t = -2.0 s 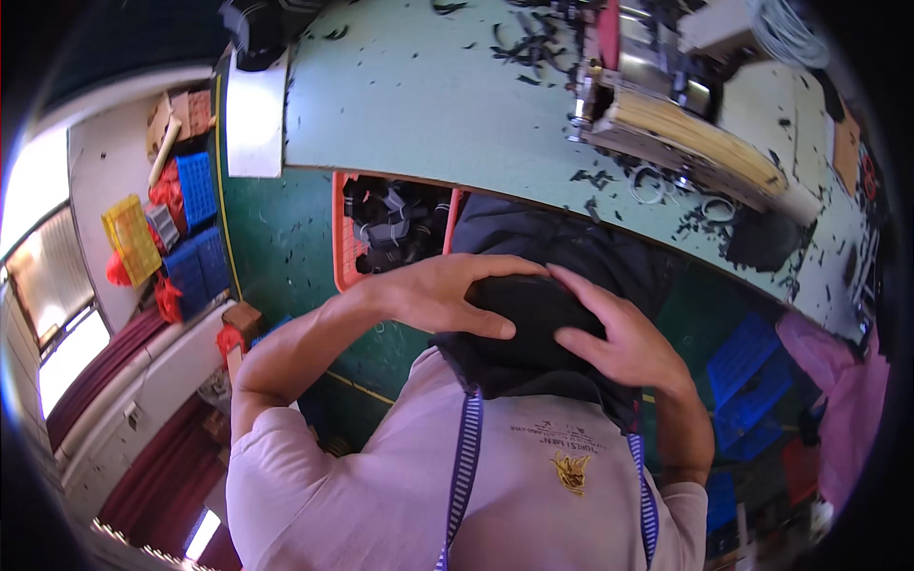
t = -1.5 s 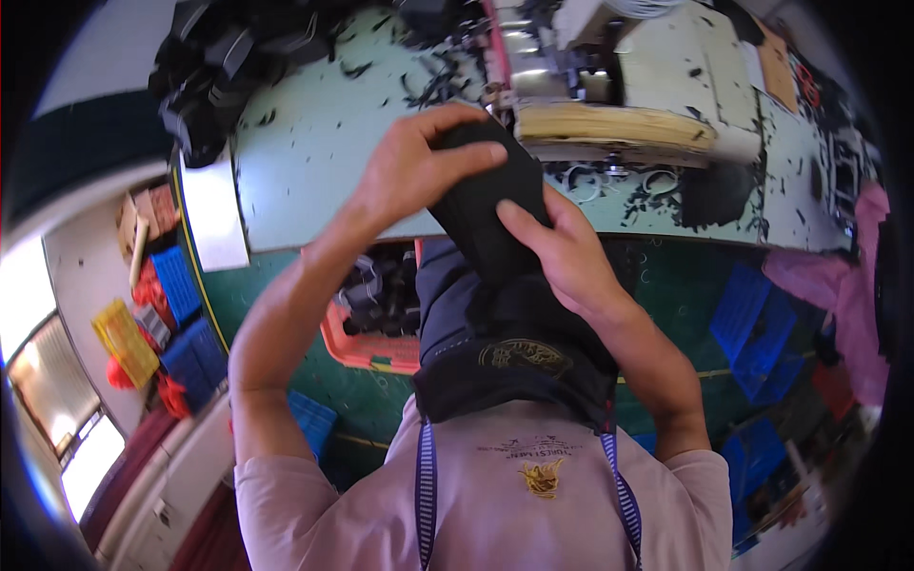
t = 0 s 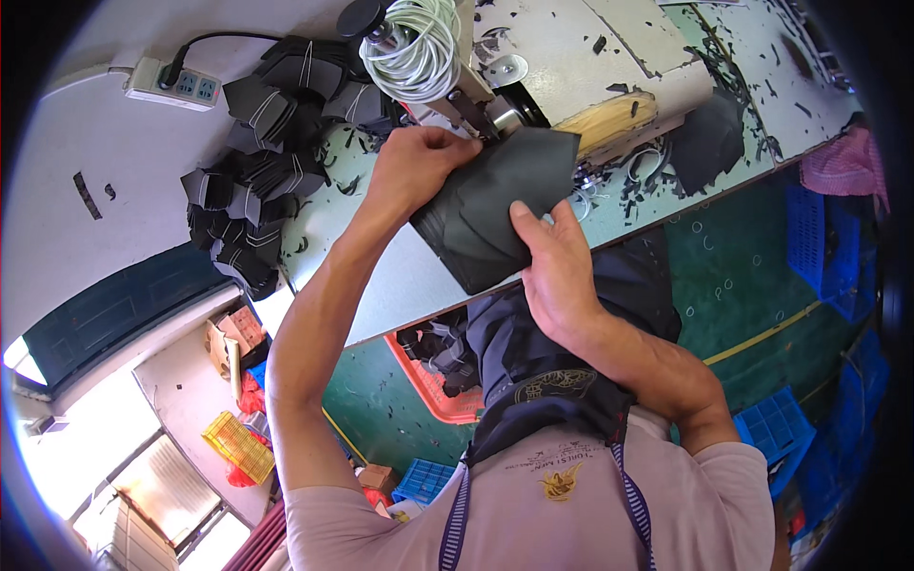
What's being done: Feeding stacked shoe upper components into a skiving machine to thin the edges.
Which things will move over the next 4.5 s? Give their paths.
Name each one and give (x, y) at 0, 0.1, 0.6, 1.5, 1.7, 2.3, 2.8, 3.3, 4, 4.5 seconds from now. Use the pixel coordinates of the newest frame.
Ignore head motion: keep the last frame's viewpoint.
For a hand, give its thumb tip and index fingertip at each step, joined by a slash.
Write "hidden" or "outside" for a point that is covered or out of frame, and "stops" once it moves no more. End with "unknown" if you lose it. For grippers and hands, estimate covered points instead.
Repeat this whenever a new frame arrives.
stack of black shoe upper pieces: (494, 204) (500, 198) (515, 195) (517, 198) (512, 203) (520, 194) (517, 200) (523, 199) (527, 193) (522, 199)
right hand: (521, 204)/(520, 180) (523, 200)/(524, 175) (532, 201)/(534, 174) (535, 211)/(530, 191) (531, 217)/(526, 198) (541, 209)/(538, 194) (537, 223)/(530, 197) (543, 219)/(536, 194) (545, 222)/(536, 194) (539, 224)/(529, 196)

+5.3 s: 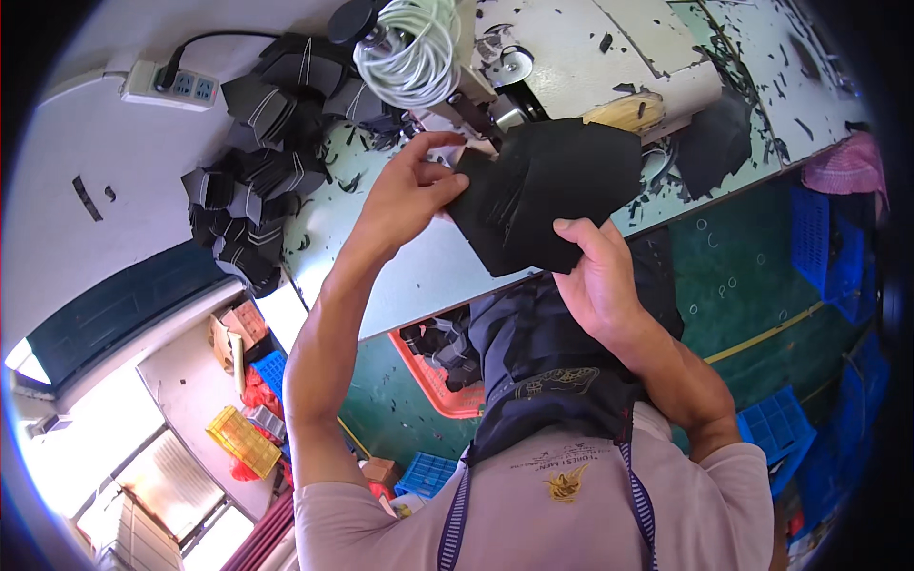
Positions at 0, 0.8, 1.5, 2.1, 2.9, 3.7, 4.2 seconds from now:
stack of black shoe upper pieces: (543, 191) (561, 194) (552, 389) (455, 224) (443, 209) (433, 210) (442, 203)
left hand: (468, 170)/(467, 159) (450, 173)/(455, 167) (548, 389)/(554, 345) (470, 191)/(473, 190) (464, 163)/(458, 173) (462, 166)/(457, 174) (468, 166)/(469, 163)
right hand: (563, 225)/(552, 197) (585, 237)/(576, 200) (564, 385)/(555, 355) (529, 178)/(533, 175) (597, 143)/(573, 120) (592, 127)/(569, 110) (587, 130)/(556, 112)

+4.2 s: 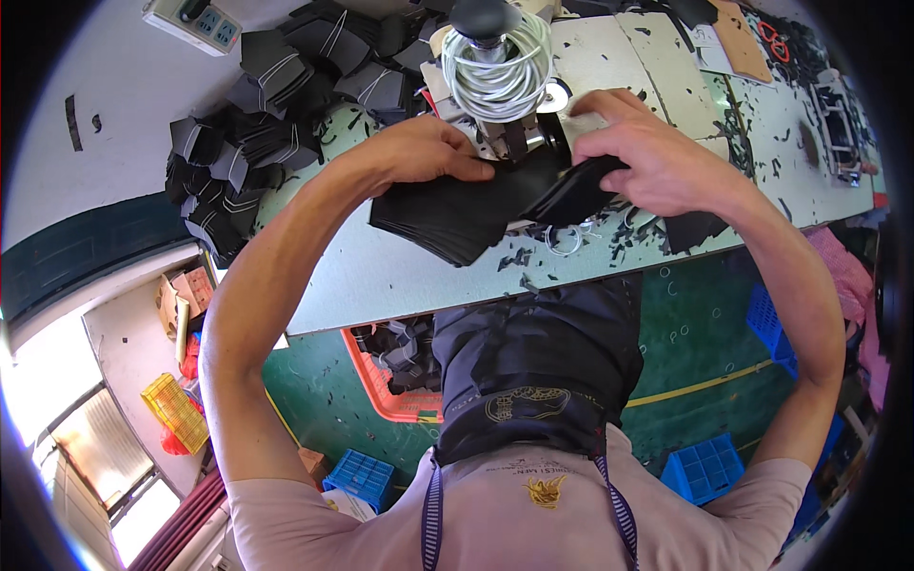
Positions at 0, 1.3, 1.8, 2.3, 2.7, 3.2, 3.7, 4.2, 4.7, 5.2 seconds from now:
stack of black shoe upper pieces: (446, 211) (447, 214) (440, 214) (439, 226) (452, 208) (463, 206) (457, 212) (558, 192) (572, 313) (553, 357)
small pile of black shoe pieces: (694, 226) (694, 226) (694, 226) (694, 226) (694, 226) (694, 226) (694, 226) (694, 226) (694, 226) (689, 198)
left hand: (480, 181)/(479, 177) (480, 181)/(480, 174) (470, 188)/(462, 185) (466, 197)/(467, 192) (479, 174)/(476, 174) (491, 176)/(485, 169) (488, 178)/(485, 173) (497, 170)/(479, 180) (571, 284)/(586, 269) (565, 355)/(569, 315)
right hand: (604, 175)/(580, 151) (596, 170)/(564, 139) (607, 184)/(580, 147) (634, 178)/(607, 138) (638, 197)/(602, 159) (617, 187)/(575, 145) (615, 185)/(571, 146) (619, 193)/(567, 155) (625, 313)/(608, 289) (688, 196)/(723, 182)

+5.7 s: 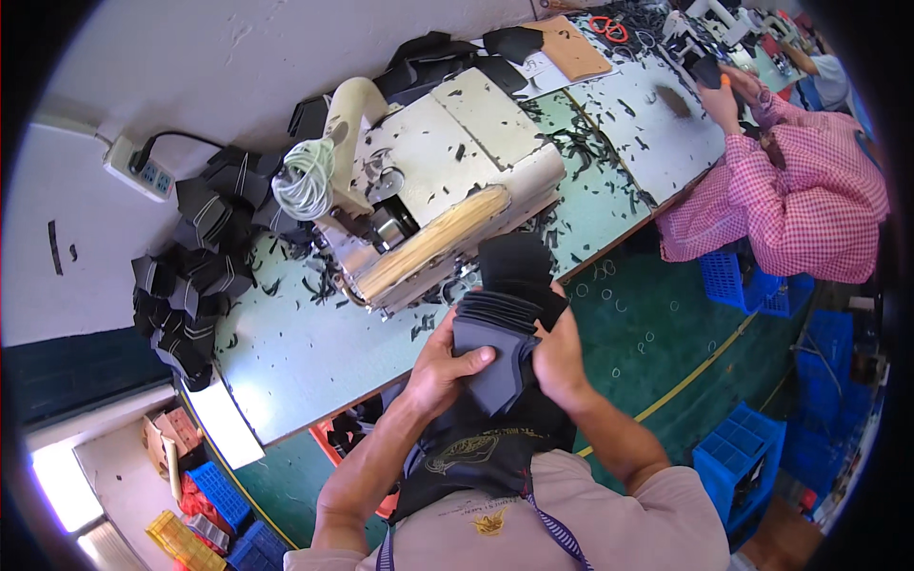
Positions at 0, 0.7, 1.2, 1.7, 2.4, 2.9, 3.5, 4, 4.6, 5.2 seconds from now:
stack of black shoe upper pieces: (494, 347) (441, 461) (433, 459) (383, 417) (372, 418) (424, 446) (367, 469) hidden hidden hidden
bundle of black shoe upper pieces: (310, 118) (310, 118) (310, 118) (310, 118) (310, 118) (310, 118) (310, 118) (310, 118) (325, 111) (288, 346)
white rubber band: hidden hidden (522, 242) (512, 260) (437, 410) (404, 396) hidden hidden hidden hidden
white rubber band: hidden hidden hidden hidden hidden hidden (319, 117) (319, 117) (326, 111) (297, 363)
left hand: (484, 354)/(481, 315) (434, 485)/(413, 416) (426, 493)/(420, 418) (378, 451)/(395, 407) (381, 472)/(381, 370) (379, 487)/(398, 415) (381, 462)/(340, 428) (278, 270)/(272, 257) (315, 139)/(294, 119) (333, 363)/(292, 336)
right hand: (523, 312)/(526, 279) (437, 439)/(415, 417) (516, 268)/(519, 258) (512, 266)/(514, 265) (466, 369)/(427, 366) (397, 392)/(409, 395) (391, 473)/(360, 443) (439, 168)/(436, 155) (438, 176)/(434, 166) (365, 322)/(359, 318)

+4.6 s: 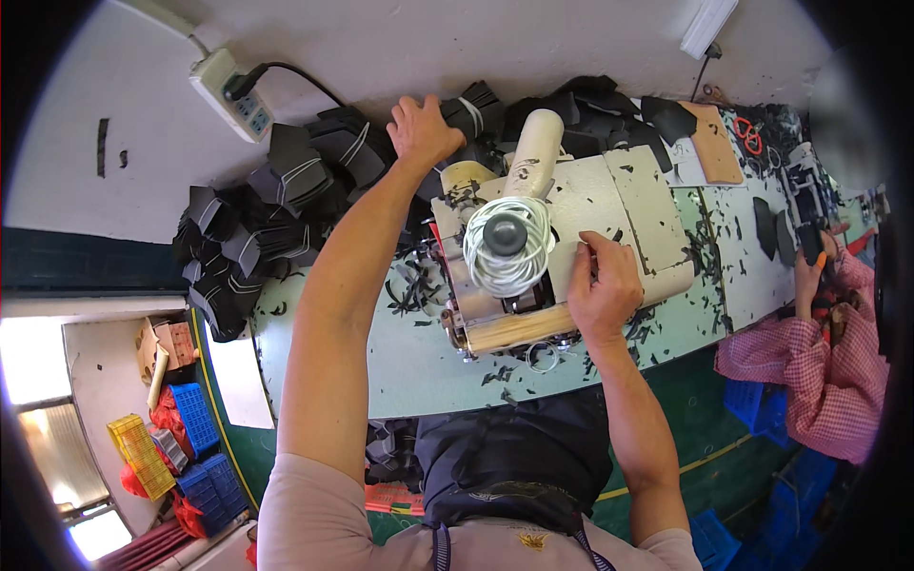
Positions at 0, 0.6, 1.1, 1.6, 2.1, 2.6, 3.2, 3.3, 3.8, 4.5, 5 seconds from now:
bundle of black shoe upper pieces: (468, 113) (375, 374) (412, 393) (433, 401) (458, 472) (475, 431) (399, 394) (397, 395) (362, 403) (331, 404) (311, 417)
white rubber band: (473, 114) (382, 401) (416, 436) (424, 447) (459, 459) (603, 338) hidden hidden hidden hidden hidden
single black shoe upper piece: hidden hidden hidden hidden hidden hidden hidden hidden (385, 404) (392, 368) (392, 368)
left hand: (445, 137)/(427, 104) (417, 406)/(371, 357) (449, 423)/(400, 391) (445, 427)/(398, 394) (434, 498)/(457, 442) (478, 455)/(482, 413) (428, 417)/(385, 400) (423, 418)/(378, 400) (368, 415)/(364, 384) (340, 423)/(349, 390) (334, 432)/(316, 403)
right hand: (583, 248)/(584, 237) (481, 391)/(482, 390) (458, 427)/(447, 428) (462, 446)/(452, 443) (504, 455)/(515, 462) (597, 335)/(592, 333) (450, 419)/(467, 397) (408, 427)/(430, 402) (385, 392)/(379, 387) (357, 418)/(362, 395) (338, 393)/(346, 368)

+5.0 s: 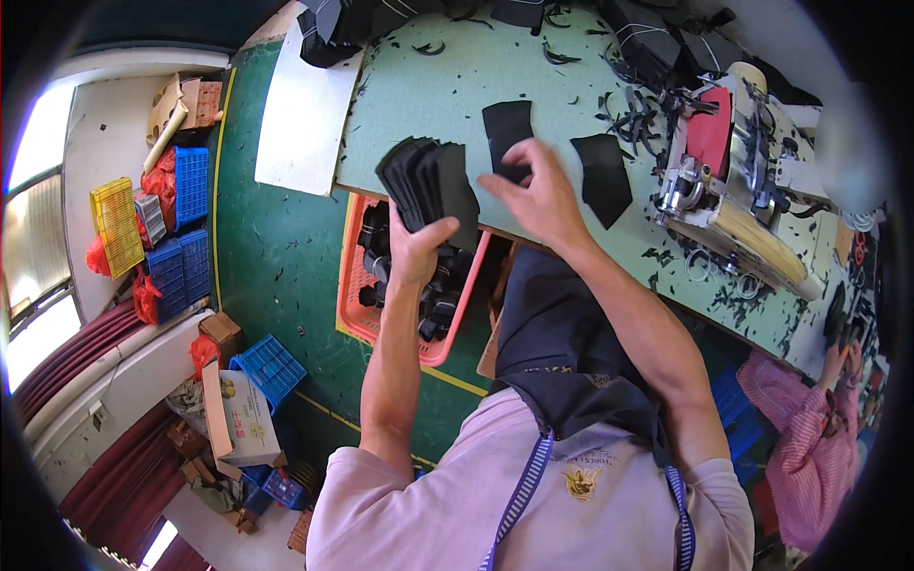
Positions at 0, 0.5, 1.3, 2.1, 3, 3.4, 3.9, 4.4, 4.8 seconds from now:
bundle of black shoe upper pieces: (428, 188) (481, 181) (489, 185) (472, 184) (488, 176) (497, 175) (487, 179) (506, 172) (464, 179)
single black shoe upper piece: (604, 177) (604, 177) (604, 177) (597, 157) (703, 217) hidden (641, 185) (625, 156) (625, 156)
single black shoe upper piece: hidden hidden (597, 151) (597, 144) (750, 237) hidden hidden hidden hidden
single black shoe upper piece: hidden hidden hidden hidden hidden hidden hidden (536, 182) (541, 162)
left hand: (452, 221)/(432, 174) (506, 227)/(477, 177) (491, 216)/(500, 179) (469, 204)/(474, 172) (480, 199)/(483, 169) (488, 189)/(500, 164) (478, 200)/(491, 168) (511, 206)/(519, 168) (477, 212)/(486, 171)
right hand: (488, 172)/(522, 147) (513, 205)/(529, 185) (530, 212)/(545, 194) (585, 166)/(618, 145) (716, 264)/(752, 244) unknown

